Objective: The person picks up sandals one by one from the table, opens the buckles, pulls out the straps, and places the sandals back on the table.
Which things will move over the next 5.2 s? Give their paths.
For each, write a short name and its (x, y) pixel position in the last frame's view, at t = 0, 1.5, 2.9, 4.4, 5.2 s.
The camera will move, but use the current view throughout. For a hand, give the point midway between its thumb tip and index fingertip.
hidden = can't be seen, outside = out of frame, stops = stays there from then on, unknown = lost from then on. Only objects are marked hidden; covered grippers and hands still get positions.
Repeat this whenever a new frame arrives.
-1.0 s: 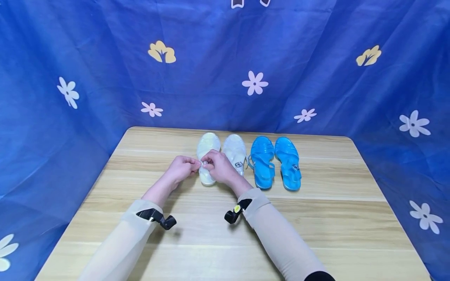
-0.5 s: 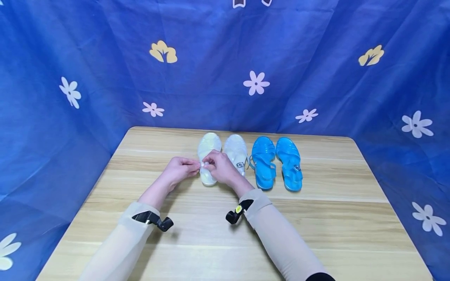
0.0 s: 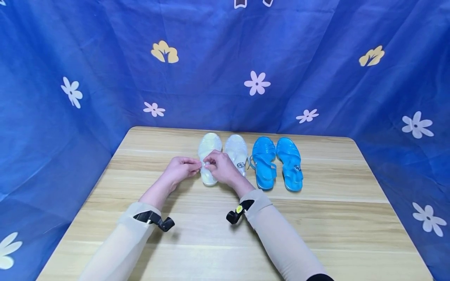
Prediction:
right hand: (192, 164) (194, 162) (195, 162) (193, 161) (202, 157)

